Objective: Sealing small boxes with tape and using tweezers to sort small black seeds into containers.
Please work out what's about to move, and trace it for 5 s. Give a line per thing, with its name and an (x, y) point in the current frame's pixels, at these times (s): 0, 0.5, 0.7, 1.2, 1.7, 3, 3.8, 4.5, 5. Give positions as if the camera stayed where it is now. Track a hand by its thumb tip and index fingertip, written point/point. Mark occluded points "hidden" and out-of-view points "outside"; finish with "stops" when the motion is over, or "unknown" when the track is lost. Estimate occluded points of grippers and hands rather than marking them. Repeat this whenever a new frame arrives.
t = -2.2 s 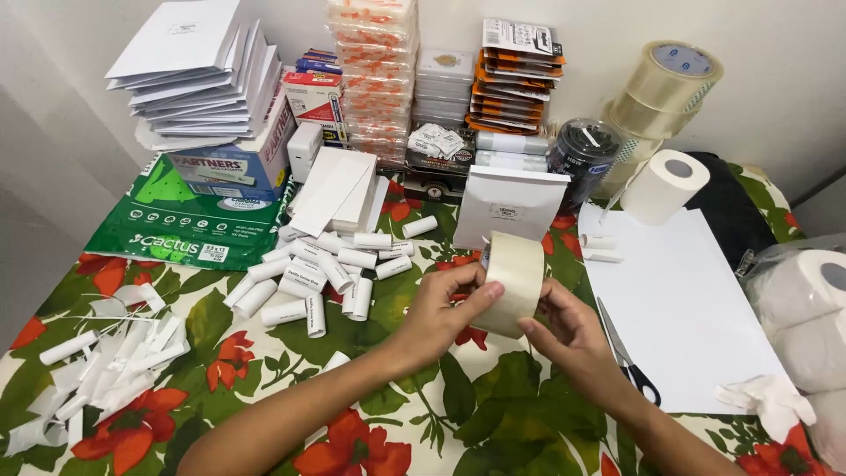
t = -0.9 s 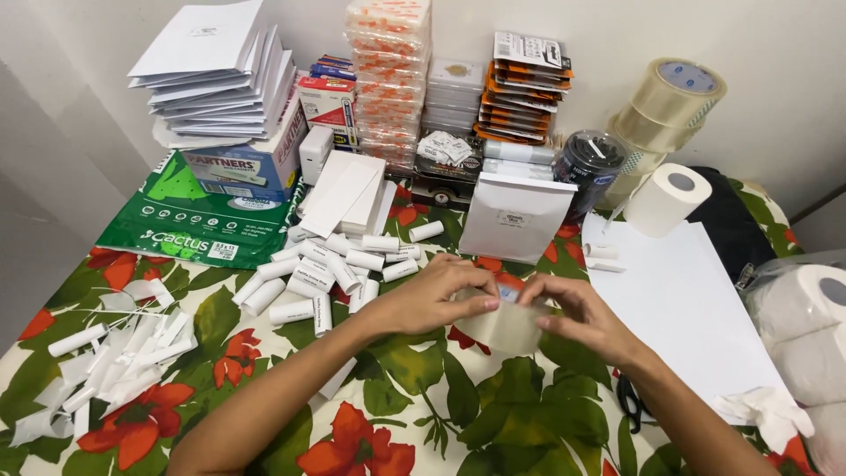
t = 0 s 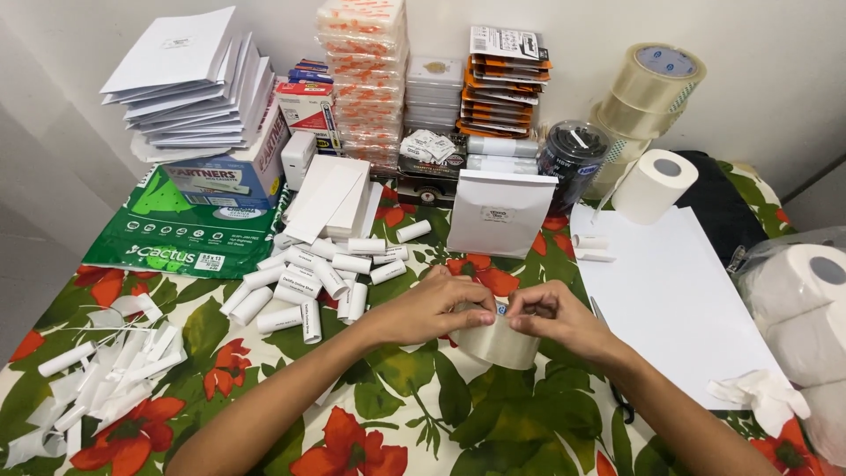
roll of clear packing tape: (498, 336) (499, 341) (500, 340) (497, 274) (493, 266) (500, 309) (518, 313) (518, 290) (510, 289)
left hand: (492, 316)/(484, 325) (498, 330)/(489, 335) (496, 323)/(492, 329) (500, 281)/(501, 273) (506, 281)/(501, 268) (508, 286)/(509, 300) (503, 319)/(496, 311) (520, 327)/(509, 309) (519, 324)/(510, 302)
right hand: (508, 326)/(507, 336) (516, 337)/(513, 346) (517, 331)/(507, 335) (509, 275)/(515, 251) (520, 260)/(522, 256) (525, 289)/(540, 299) (566, 296)/(574, 320) (557, 281)/(541, 243) (553, 264)/(543, 251)

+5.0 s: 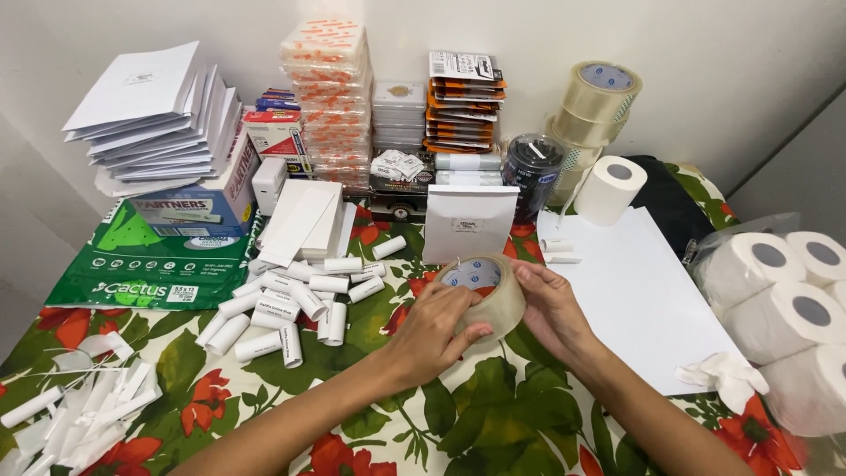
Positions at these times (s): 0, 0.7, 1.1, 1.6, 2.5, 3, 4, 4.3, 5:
roll of clear packing tape: (481, 295) (483, 296) (485, 298) (483, 310) (487, 316) (487, 344) (484, 323) stops
black-handled scissors: (589, 379) (589, 379) (589, 379) (589, 379) (589, 379) (589, 379) (591, 359) (600, 363) (608, 294)
left hand: (490, 327)/(481, 307) (494, 329)/(477, 307) (493, 322)/(479, 305) (488, 356)/(477, 328) (516, 329)/(492, 299) (499, 295)/(492, 266) (498, 260)/(497, 262) (488, 252)/(488, 259) (486, 255)/(487, 254)
right hand: (520, 269)/(510, 257) (520, 258)/(520, 259) (519, 264)/(526, 233) (504, 280)/(522, 239) (511, 270)/(486, 228) (523, 289)/(472, 215) (599, 380)/(602, 368) (615, 400)/(616, 359) (639, 333)/(612, 272)

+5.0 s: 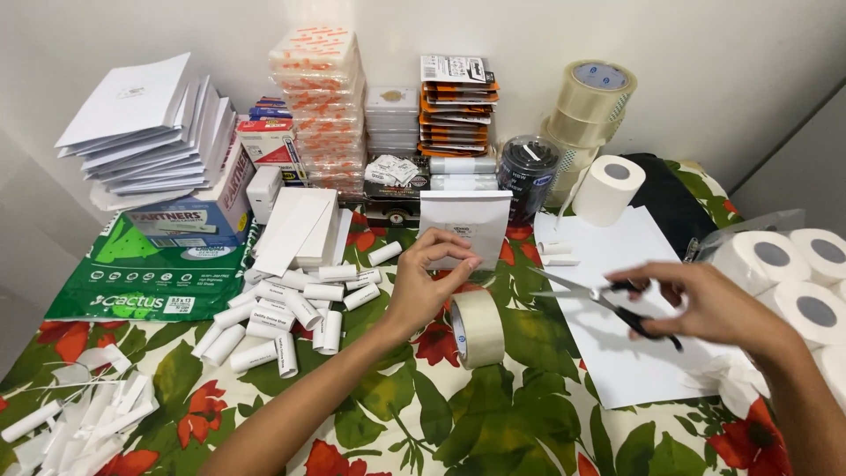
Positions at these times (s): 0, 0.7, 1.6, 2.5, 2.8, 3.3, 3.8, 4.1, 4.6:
roll of clear packing tape: (476, 328) (476, 328) (476, 328) (476, 328) (476, 328) (478, 326) (441, 323) (437, 326) (440, 342)
black-handled scissors: (601, 297) (549, 267) (546, 263) (543, 262) (550, 252) (585, 326) (590, 333) (585, 331) (601, 347)
cut strip of clear tape: hidden hidden hidden (454, 250) (463, 267) (477, 293) (490, 316) (486, 322) (504, 283)
left hand: (475, 261)/(477, 260) (479, 262)/(480, 259) (477, 263)/(476, 263) (454, 248)/(455, 248) (438, 304)/(416, 266) (487, 362)/(461, 296) (419, 371)/(484, 319) (415, 375)/(479, 324) (465, 315)/(482, 279)
right hand: (635, 335)/(607, 274) (583, 285)/(545, 250) (579, 279)/(540, 248) (571, 272)/(543, 247) (577, 273)/(560, 240) (592, 348)/(603, 332) (597, 357)/(606, 356) (593, 358)/(594, 358) (526, 304)/(522, 273)

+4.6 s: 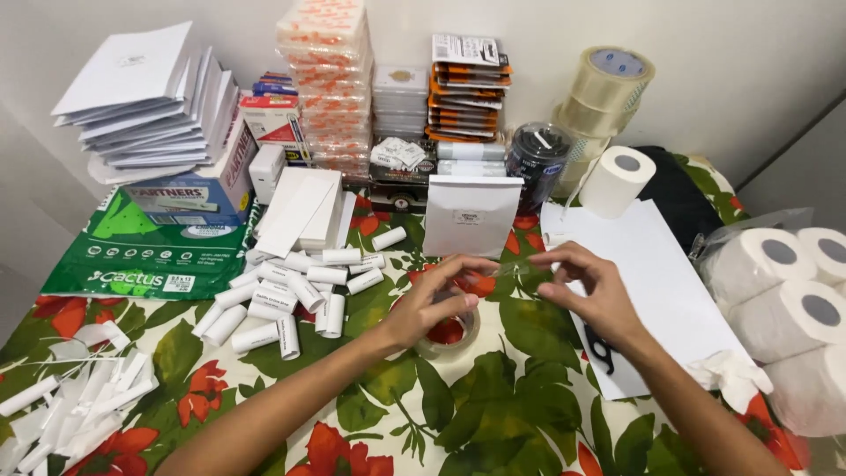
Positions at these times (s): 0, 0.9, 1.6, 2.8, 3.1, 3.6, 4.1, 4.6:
small white paper bag with label: (469, 218) (476, 219) (479, 230) (486, 251) (486, 249) (485, 253) (487, 254) (490, 260)
cut strip of clear tape: (516, 271) (499, 180) (499, 200) (501, 203) (500, 201) (501, 204) (508, 210) (521, 217)
left hand: (477, 302)/(494, 266) (482, 185)/(482, 177) (482, 208)/(482, 203) (490, 206)/(494, 201) (490, 205)/(494, 202) (489, 209)/(495, 202) (505, 222)/(502, 209) (506, 222)/(506, 220)
right hand: (537, 293)/(533, 261) (513, 181)/(547, 134) (508, 205)/(537, 154) (509, 213)/(522, 209) (506, 212)/(521, 210) (504, 212)/(523, 208) (505, 221)/(511, 211) (527, 222)/(518, 219)

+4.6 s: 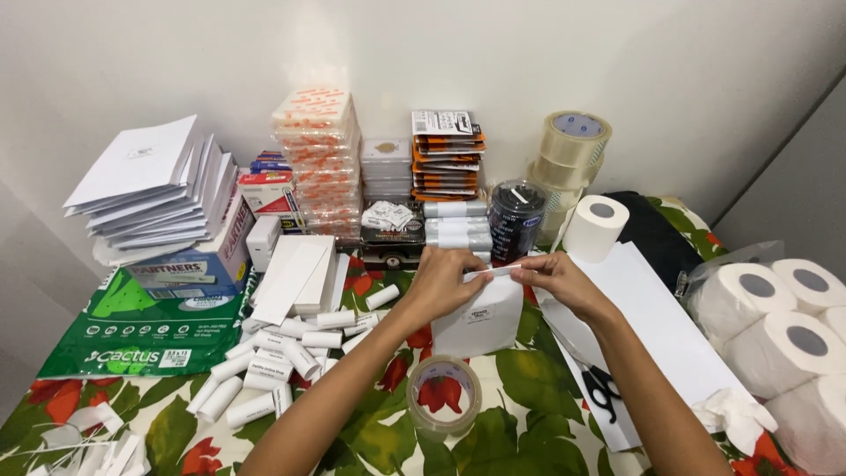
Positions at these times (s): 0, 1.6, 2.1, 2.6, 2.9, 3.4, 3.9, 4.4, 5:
roll of clear packing tape: (443, 395) (443, 395) (443, 395) (440, 402) (439, 404) (451, 406) (451, 403) (466, 400) (472, 403)
small white paper bag with label: (478, 313) (474, 319) (474, 319) (472, 321) (464, 296) stops

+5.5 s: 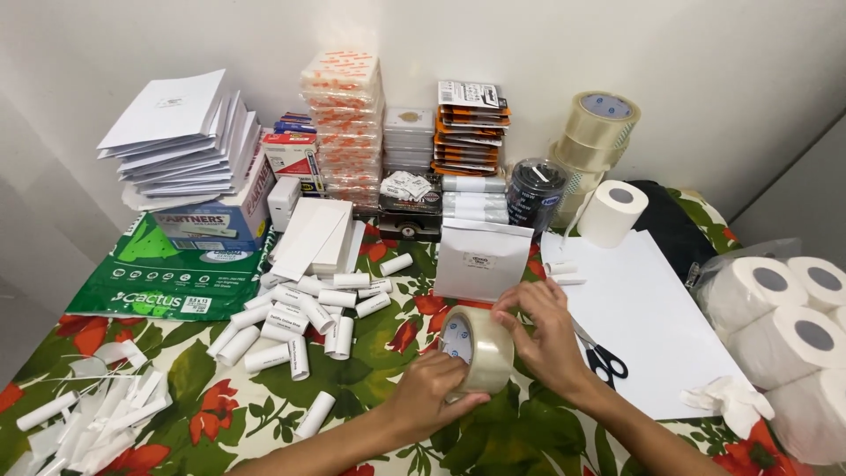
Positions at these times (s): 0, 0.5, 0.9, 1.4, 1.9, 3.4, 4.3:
black-handled scissors: (592, 348) (592, 348) (592, 348) (592, 348) (592, 348) (601, 353) (552, 293)
left hand: (488, 396)/(471, 386) (487, 366)/(481, 366) (477, 329)/(469, 290) (488, 303)/(486, 302) (489, 303)/(489, 298) (487, 290)/(482, 288) (488, 278)/(481, 276)
right hand: (495, 316)/(496, 315) (493, 300)/(497, 295) (498, 309)/(501, 304) (497, 342)/(530, 290) (483, 368)/(499, 393) (607, 384)/(615, 361) (588, 317)/(556, 282)

